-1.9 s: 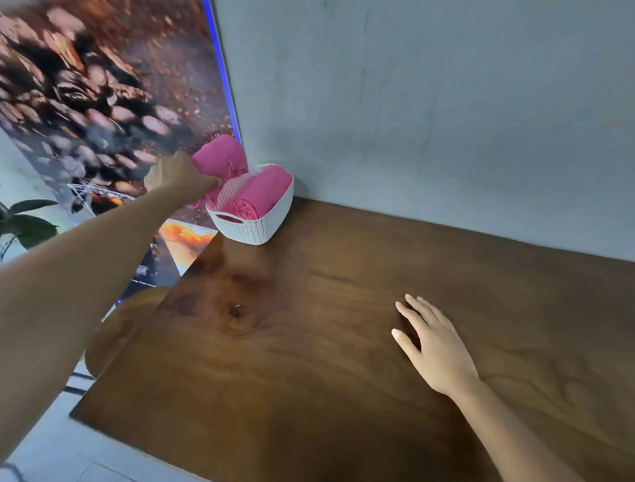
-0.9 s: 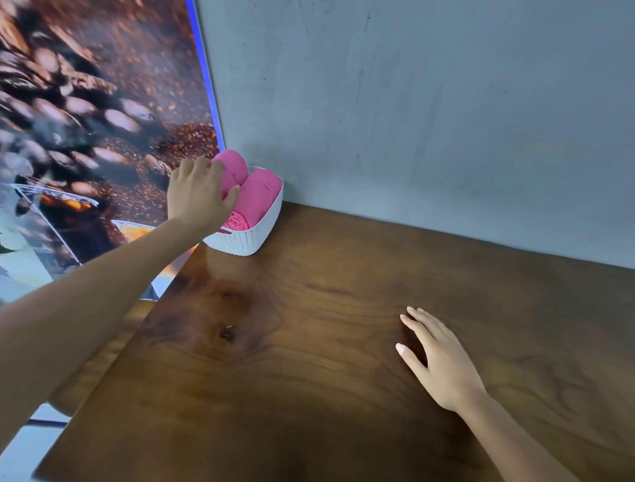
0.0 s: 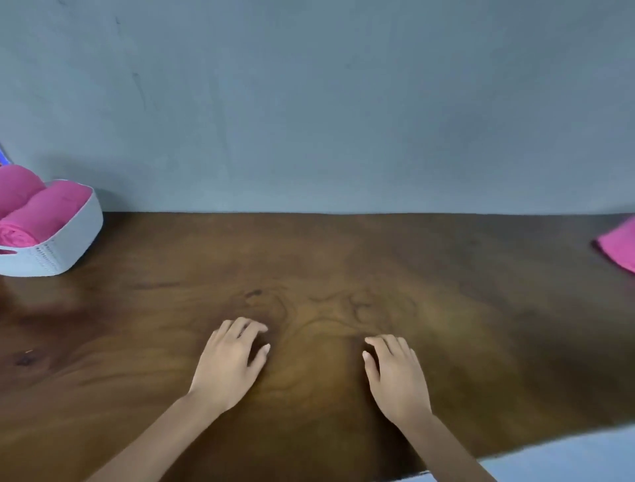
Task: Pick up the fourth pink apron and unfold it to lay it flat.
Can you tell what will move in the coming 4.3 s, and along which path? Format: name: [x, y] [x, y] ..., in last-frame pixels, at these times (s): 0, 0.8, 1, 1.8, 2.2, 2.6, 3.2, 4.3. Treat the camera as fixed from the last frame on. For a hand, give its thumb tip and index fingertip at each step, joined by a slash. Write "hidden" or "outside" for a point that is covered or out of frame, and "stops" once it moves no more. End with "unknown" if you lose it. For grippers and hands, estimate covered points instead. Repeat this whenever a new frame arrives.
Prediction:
pink apron with white snaps: [621, 244] [621, 244] [621, 244] [621, 244] [621, 244] [621, 244] [621, 244] outside
left hand: [261, 344]/[261, 334] [484, 412]/[481, 400] [518, 410]/[514, 398] [595, 340]/[591, 326] [628, 318]/[604, 293] outside/[605, 289] [634, 313]/[608, 288] outside
right hand: [368, 351]/[366, 345] outside/[624, 464] outside outside outside outside outside outside

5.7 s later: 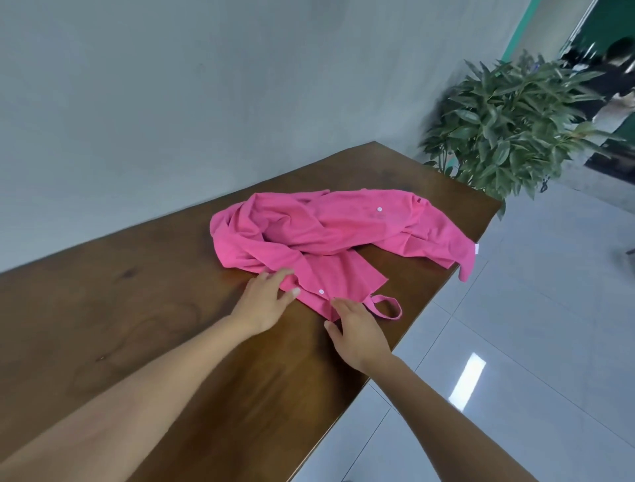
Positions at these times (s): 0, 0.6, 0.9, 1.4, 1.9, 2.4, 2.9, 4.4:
pink apron with white snaps: [327, 229] [320, 241] [316, 246] [289, 289] [252, 328] [155, 442] [129, 460] outside
left hand: [300, 288]/[292, 271] [265, 293]/[269, 291] [245, 345]/[233, 365] outside outside unknown
right hand: [327, 320]/[333, 298] [306, 368]/[304, 345] [305, 339]/[296, 316] [210, 392]/[194, 392] [120, 463]/[128, 467] outside outside outside

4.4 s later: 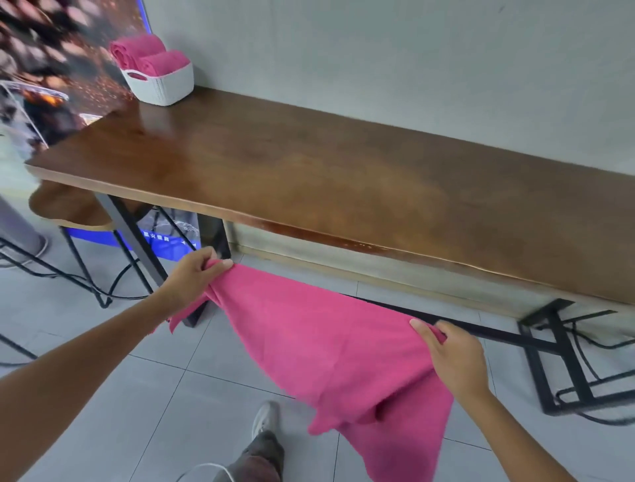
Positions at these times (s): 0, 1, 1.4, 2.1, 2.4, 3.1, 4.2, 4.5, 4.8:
pink apron with white snaps: [342, 358] [319, 316] [327, 283] [336, 251] [338, 253] [345, 238] [359, 208] [356, 210] [347, 215]
left hand: [230, 263]/[210, 271] [255, 216]/[214, 218] [273, 192]/[240, 197] [288, 170]/[265, 169] [294, 160]/[276, 158] [311, 135]/[295, 133] [327, 106]/[309, 116] [331, 111]/[310, 110] [327, 127]/[310, 127]
right hand: [414, 323]/[448, 350] [458, 263]/[471, 289] [466, 235]/[464, 249] [446, 211]/[450, 217] [446, 202]/[451, 207] [444, 165]/[451, 170] [442, 132]/[447, 140] [443, 135]/[453, 139] [433, 137]/[445, 137]

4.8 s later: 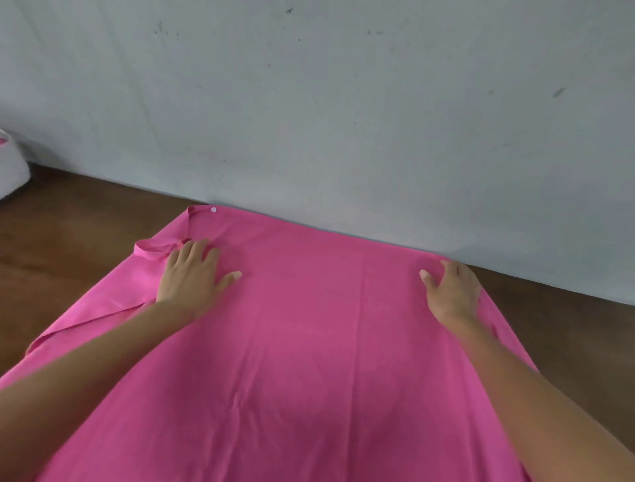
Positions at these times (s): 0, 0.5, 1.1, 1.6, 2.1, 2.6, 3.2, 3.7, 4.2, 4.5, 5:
pink apron with white snaps: [303, 368] [303, 368] [287, 354] [291, 370] [301, 368] [286, 367] [270, 388] [260, 387] [272, 387] [263, 389] [275, 380]
left hand: [236, 273]/[212, 261] [160, 360]/[141, 325] [10, 394]/[35, 344] outside outside outside outside outside outside outside outside
right hand: [424, 273]/[444, 267] [299, 317]/[314, 294] [136, 394]/[162, 354] [131, 395]/[163, 359] [130, 399]/[160, 361] [137, 400]/[164, 373] outside/[108, 444] outside/[113, 443] outside/[112, 442] outside/[112, 442] [101, 451]/[122, 420]

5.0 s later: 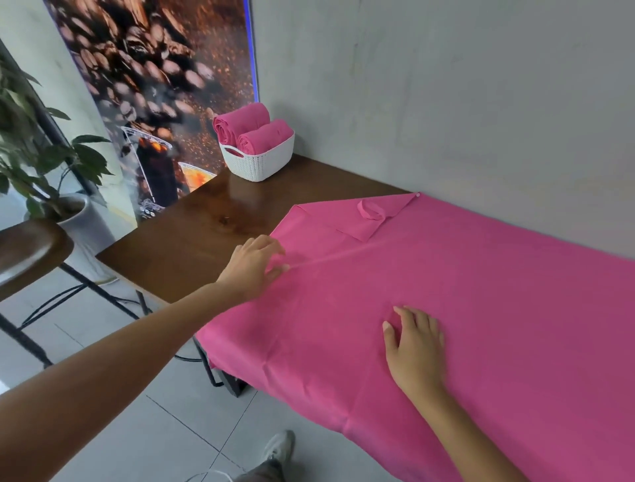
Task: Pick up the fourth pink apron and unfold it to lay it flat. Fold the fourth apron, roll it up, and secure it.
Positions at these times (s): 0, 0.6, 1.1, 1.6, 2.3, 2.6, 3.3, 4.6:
pink apron with white snaps: [461, 343] [461, 343] [434, 332] [456, 319] [416, 337] [412, 337] [432, 331] [432, 331]
left hand: [287, 267]/[285, 256] [349, 246]/[356, 238] [348, 238]/[357, 223] [341, 197]/[346, 177] [355, 193]/[350, 183] [358, 188]/[352, 175] [356, 203]/[346, 188] outside
right hand: [389, 328]/[398, 315] [375, 222]/[376, 214] [366, 205]/[372, 201] [376, 236]/[379, 216] [415, 278]/[423, 269] [412, 271]/[423, 267] [421, 298]/[438, 293] outside

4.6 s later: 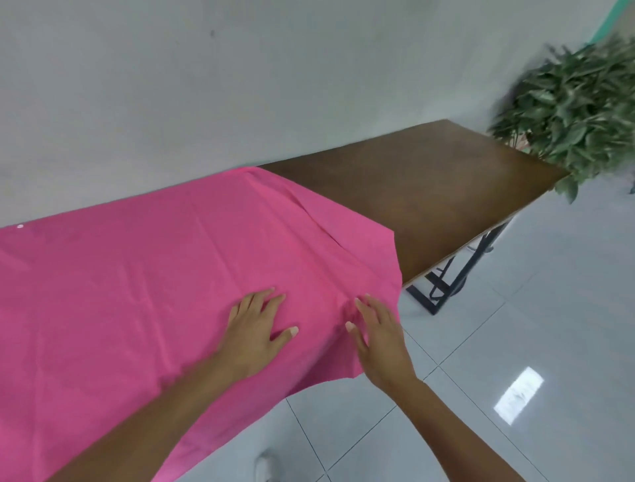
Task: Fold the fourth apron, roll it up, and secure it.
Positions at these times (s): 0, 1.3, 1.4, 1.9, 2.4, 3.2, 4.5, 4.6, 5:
pink apron with white snaps: [169, 303] [253, 256] [253, 256] [256, 262] [283, 253] [328, 238] [323, 231] [321, 233] [335, 217]
left hand: [293, 327]/[281, 295] [363, 280]/[350, 249] [362, 280]/[348, 252] [363, 280]/[350, 252] [361, 283]/[353, 251] [373, 265]/[364, 238] [317, 205]/[302, 194] stops
right hand: [346, 321]/[353, 301] [420, 236]/[425, 228] [422, 230]/[428, 223] [422, 213]/[432, 202] [422, 200]/[428, 190] [438, 209]/[432, 200] [376, 164]/[373, 162] [372, 167]/[369, 165] [380, 163]/[379, 166]

